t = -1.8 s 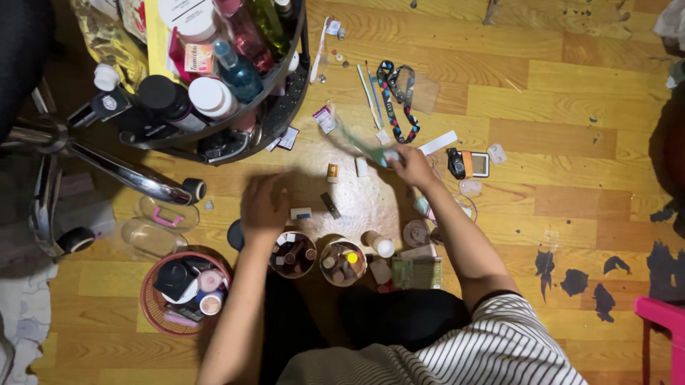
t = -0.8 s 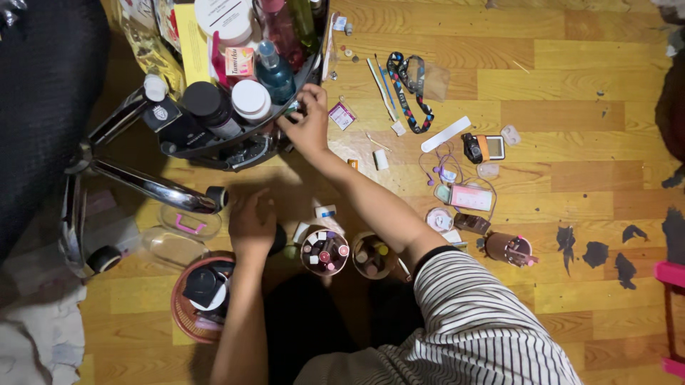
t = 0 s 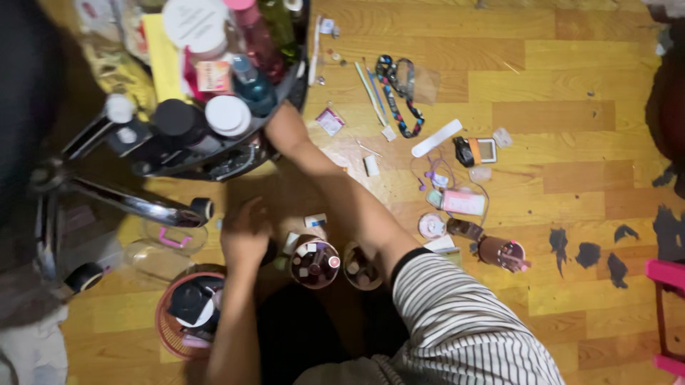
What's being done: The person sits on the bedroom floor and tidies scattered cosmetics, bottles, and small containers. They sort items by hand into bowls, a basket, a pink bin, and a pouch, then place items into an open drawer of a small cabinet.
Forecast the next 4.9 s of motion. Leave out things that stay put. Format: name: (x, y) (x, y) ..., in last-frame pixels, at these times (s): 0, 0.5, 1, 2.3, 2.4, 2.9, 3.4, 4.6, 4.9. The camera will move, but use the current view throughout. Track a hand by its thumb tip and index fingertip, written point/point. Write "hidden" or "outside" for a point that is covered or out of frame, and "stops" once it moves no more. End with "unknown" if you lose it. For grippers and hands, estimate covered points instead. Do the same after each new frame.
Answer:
white nail file: (437, 138) (437, 138) hidden (391, 129) (371, 142) (387, 133) (401, 103) hidden hidden
ID card holder with orange strap: (475, 151) (475, 151) (475, 151) (387, 167) (367, 174) (308, 195) (288, 210) outside hidden
patterned black lanyard with clear sleeve: (400, 91) (400, 91) (400, 91) (400, 91) (400, 91) (400, 91) (395, 85) outside hidden
left hand: (262, 214)/(258, 198) (288, 201)/(288, 188) (315, 195)/(315, 182) (363, 187)/(353, 158) (363, 182)/(356, 163) (302, 201)/(298, 190) (285, 215)/(279, 206) outside/(62, 378) outside
right hand: (261, 113)/(258, 106) (384, 144)/(382, 138) (414, 163)/(410, 155) (393, 147)/(385, 140) (375, 157)/(367, 151) (397, 139)/(396, 125) (402, 115)/(411, 93) outside/(119, 337) unknown

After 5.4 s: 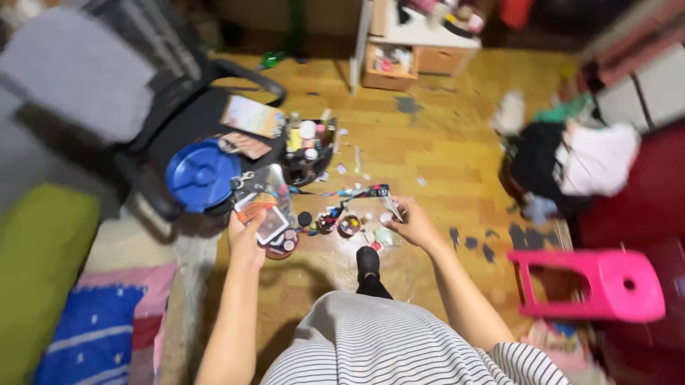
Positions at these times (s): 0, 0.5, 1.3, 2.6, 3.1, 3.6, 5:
white nail file: (394, 209) (538, 230) (572, 107) (422, 32) (395, 75) hidden hidden
ID card holder with orange strap: (260, 214) (373, 177) (475, 110) (406, 74) (380, 94) (375, 86) (379, 83)
patterned black lanyard with clear sleeve: (326, 198) (384, 160) (487, 90) (399, 56) (379, 80) (376, 72) (383, 61)
left hand: (264, 213)/(251, 200) (378, 175)/(371, 161) (479, 113)/(469, 101) (406, 72)/(398, 75) (379, 92)/(370, 93) (376, 84)/(368, 84) (383, 80)/(374, 78)
right hand: (386, 222)/(391, 198) (527, 239)/(534, 230) (572, 118)/(570, 111) (424, 26)/(419, 27) (392, 72)/(391, 74) (387, 92)/(388, 92) (389, 76)/(386, 76)

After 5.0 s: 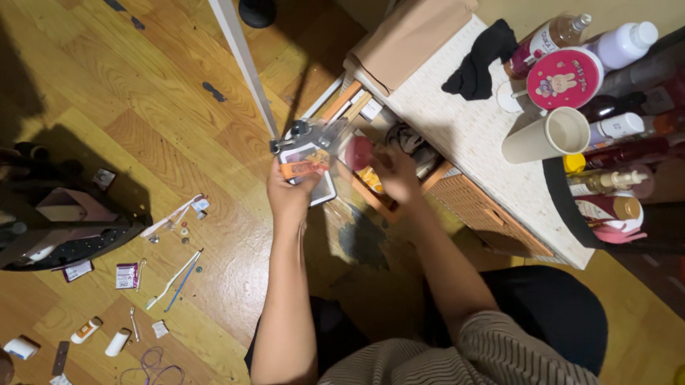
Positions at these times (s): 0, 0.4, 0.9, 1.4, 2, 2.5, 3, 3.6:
ID card holder with orange strap: (305, 171) (322, 174) (303, 172) (321, 174) (444, 117) (472, 167) (448, 150) hidden
patterned black lanyard with clear sleeve: (319, 136) (347, 148) outside (461, 61) stops
wooden cabinet drawer: (380, 150) (380, 150) (380, 150) (380, 150) (365, 152) (361, 155) (359, 161) (357, 159)
left hand: (322, 171)/(302, 152) (325, 167)/(318, 152) (295, 162)/(294, 149) (326, 179)/(318, 161) (361, 181)/(331, 169) (356, 181)/(330, 179) (346, 186)/(317, 182) (332, 165)/(306, 155)
right hand: (370, 161)/(366, 156) (373, 139)/(368, 141) outside (425, 105)/(460, 72) (455, 118)/(462, 108) (487, 169)/(491, 157) (460, 157)/(462, 143) (419, 156)/(420, 145)

